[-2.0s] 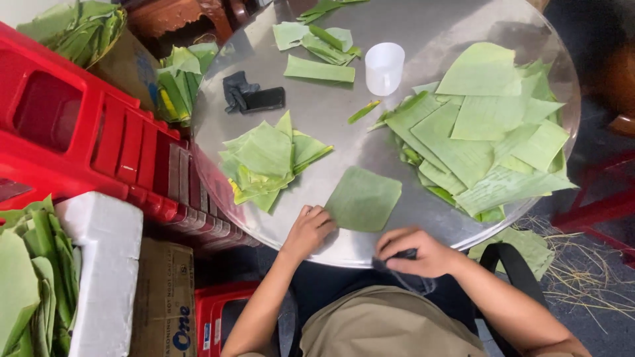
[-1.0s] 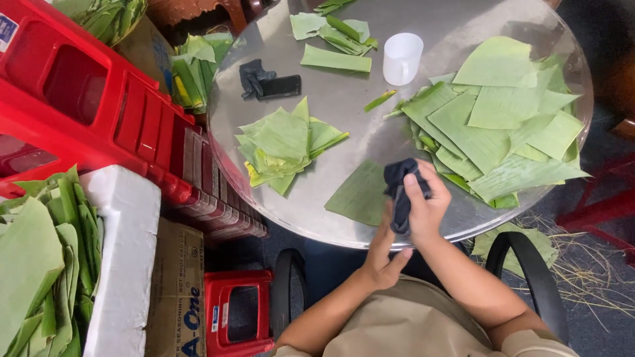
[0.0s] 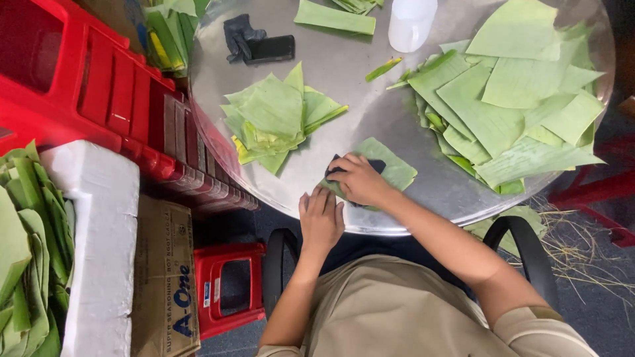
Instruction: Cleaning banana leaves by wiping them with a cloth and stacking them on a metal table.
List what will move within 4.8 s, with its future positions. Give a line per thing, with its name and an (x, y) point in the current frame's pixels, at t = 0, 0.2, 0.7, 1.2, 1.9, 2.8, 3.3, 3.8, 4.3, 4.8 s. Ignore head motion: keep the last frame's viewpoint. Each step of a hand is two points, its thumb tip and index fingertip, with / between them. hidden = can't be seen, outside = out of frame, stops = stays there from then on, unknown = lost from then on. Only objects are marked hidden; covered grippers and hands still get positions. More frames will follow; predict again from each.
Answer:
dark wiping cloth: (355, 169) (352, 171) (354, 171) (354, 171) (364, 175) (382, 192) (391, 146) (387, 155) (378, 154) (369, 158)
squarish banana leaf piece: (373, 175) (374, 174) (374, 172) (374, 172) (370, 170) (360, 176) (364, 177) stops
left hand: (341, 201)/(334, 191) (340, 201)/(334, 192) (339, 203)/(336, 194) (340, 205)/(336, 195) (338, 205)/(336, 197) (353, 206)/(334, 195) (354, 207)/(334, 200) (355, 207)/(334, 204) stops
right hand: (342, 181)/(330, 180) (340, 187)/(327, 187) (340, 187)/(330, 187) (344, 191)/(329, 187) (355, 194)/(344, 198) (369, 192)/(360, 197) (376, 162)/(364, 154) (364, 164)/(359, 159) (357, 175)/(347, 166) (351, 180)/(343, 174)

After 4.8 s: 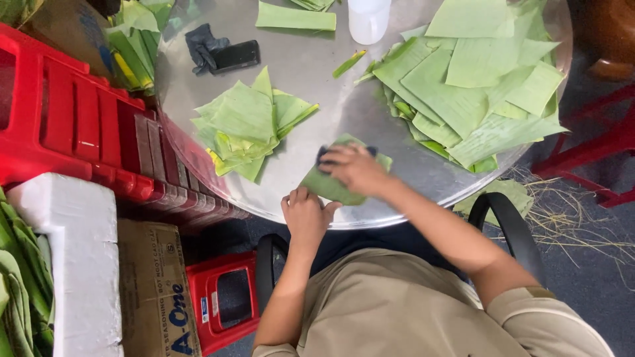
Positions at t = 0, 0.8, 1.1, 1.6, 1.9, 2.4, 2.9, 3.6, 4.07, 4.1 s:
dark wiping cloth: (345, 156) (395, 140) (327, 163) (376, 121) (324, 161) (350, 152) (355, 151) (399, 165) (398, 169) (405, 162)
left hand: (339, 207)/(318, 208) (341, 201)/(318, 201) (341, 205)/(318, 199) (343, 206)/(320, 202) (343, 206)/(321, 206) (342, 207)/(319, 203) (343, 208)/(318, 201) (365, 207)/(362, 201) stops
right hand: (330, 180)/(322, 174) (377, 152)/(371, 141) (316, 177)/(307, 169) (351, 134)/(348, 129) (308, 171)/(304, 165) (332, 160)/(325, 152) (343, 162)/(332, 150) (382, 181)/(371, 176) (381, 187)/(371, 179) (383, 183)/(373, 174)

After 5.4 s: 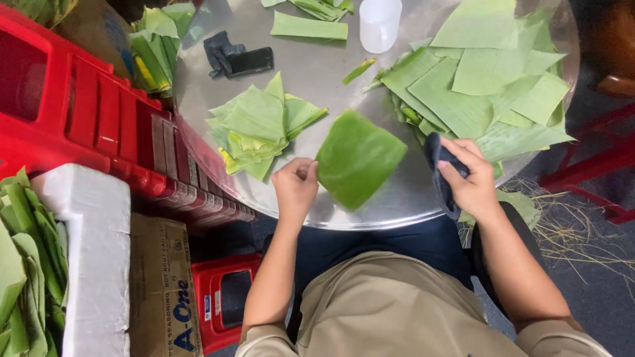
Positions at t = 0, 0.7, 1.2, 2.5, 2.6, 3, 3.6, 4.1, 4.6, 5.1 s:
dark wiping cloth: (443, 171) (346, 137) (355, 183) (422, 187) (426, 187) (417, 185) (415, 183) (428, 186) (401, 214) (375, 180)
squarish banana leaf piece: (358, 159) (341, 172) (342, 165) (273, 113) (273, 113) (267, 115) (234, 96) (261, 113) stops
oblong banana leaf piece: (450, 101) (450, 101) (450, 101) (450, 101) (450, 101) (450, 101) (450, 101) (450, 99) (376, 138) (344, 177)
left hand: (313, 164)/(315, 167) (311, 179)/(305, 178) (315, 179)/(307, 175) (453, 147)/(459, 137) (454, 149)/(465, 142) (300, 133)/(280, 117) (197, 98)/(202, 105) (452, 144)/(453, 143) (358, 174)/(360, 174) (371, 230)/(378, 223)
right hand: (437, 163)/(439, 139) (331, 151)/(325, 144) (344, 199)/(344, 191) (399, 196)/(395, 191) (399, 198)/(395, 193) (401, 196)/(397, 192) (398, 195)/(395, 192) (399, 197)/(394, 193) (400, 218)/(391, 217) (371, 175)/(366, 168)

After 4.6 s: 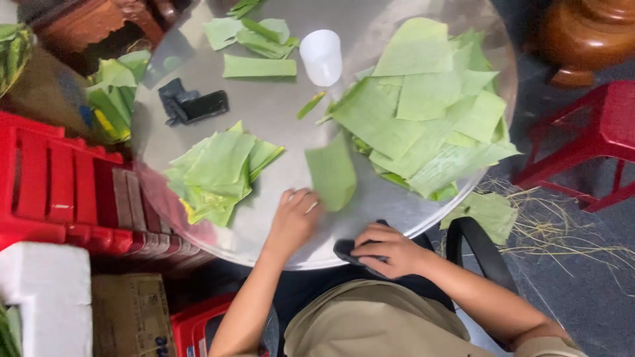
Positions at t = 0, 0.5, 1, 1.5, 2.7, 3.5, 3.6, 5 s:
dark wiping cloth: (359, 251) (327, 221) (297, 208) (313, 212) (333, 237) (286, 210) (291, 204) (273, 220)
oblong banana leaf piece: (331, 173) (300, 218) (311, 207) (309, 209) (310, 210) (305, 241) (305, 236) (301, 197)
left hand: (318, 210)/(321, 210) (335, 268)/(340, 259) (283, 233)/(281, 229) (279, 234)/(280, 227) (283, 239)/(282, 226) (288, 247)/(286, 240) (287, 243)/(294, 247) (285, 246)/(270, 237)
right hand: (358, 255)/(349, 255) (323, 216)/(318, 210) (287, 218)/(282, 214) (299, 230)/(294, 226) (323, 255)/(325, 253) (291, 218)/(285, 207) (294, 205)/(291, 194) (274, 230)/(267, 220)

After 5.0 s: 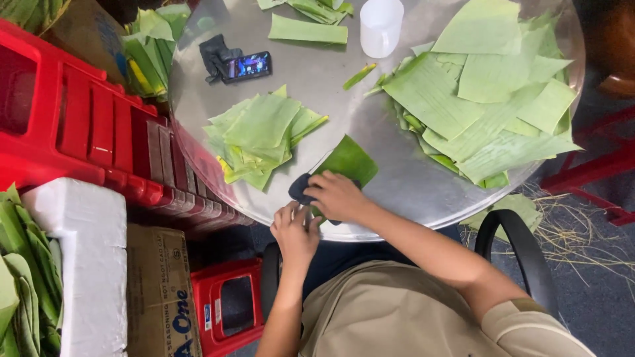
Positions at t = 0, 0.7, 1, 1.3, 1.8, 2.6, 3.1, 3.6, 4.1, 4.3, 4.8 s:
dark wiping cloth: (313, 191) (329, 188) (402, 163) (427, 160) (378, 137) (385, 87) (332, 204) (335, 196) (411, 194) (420, 191) (423, 195)
oblong banana leaf piece: (343, 172) (339, 175) (340, 179) (341, 178) (340, 178) (351, 197) (344, 197) (346, 200) (344, 199) (346, 199) (259, 124)
left hand: (321, 219)/(306, 208) (319, 217)/(305, 206) (309, 195)/(302, 191) (310, 186)/(306, 182) (307, 188)/(305, 184) (326, 237)/(343, 234) (326, 233)/(318, 235) (330, 239)/(309, 226) (306, 213)/(301, 203) (300, 209)/(303, 206) (223, 130)/(221, 124)
right hand: (312, 201)/(306, 191) (325, 201)/(324, 193) (398, 158)/(400, 150) (422, 152)/(420, 144) (358, 141)/(354, 137) (377, 73)/(360, 70) (334, 212)/(320, 203) (333, 208)/(328, 202) (425, 201)/(406, 199) (434, 198)/(418, 196) (436, 203)/(416, 204)

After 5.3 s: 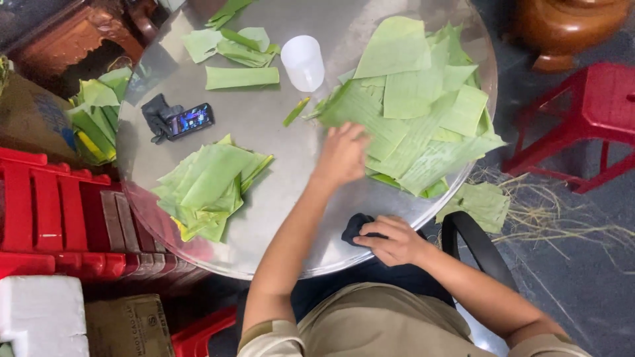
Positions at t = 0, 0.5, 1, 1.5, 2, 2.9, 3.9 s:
dark wiping cloth: (361, 230) (359, 238) (358, 240) (316, 236) (279, 235) (296, 240) (288, 197)
ribbed banana leaf piece: (363, 118) (363, 118) (359, 138) (292, 210) (301, 201) (297, 205) (297, 213)
left hand: (361, 160)/(369, 146) (367, 172)/(375, 162) (355, 179)/(356, 182) (261, 243)/(256, 238) (276, 255)/(249, 238) (284, 261)/(250, 236) (283, 257)/(257, 245)
right hand: (374, 238)/(356, 241) (373, 243)/(354, 248) (372, 244)/(354, 250) (312, 227)/(295, 224) (267, 239)/(252, 233) (286, 249)/(281, 251) (291, 206)/(280, 199)

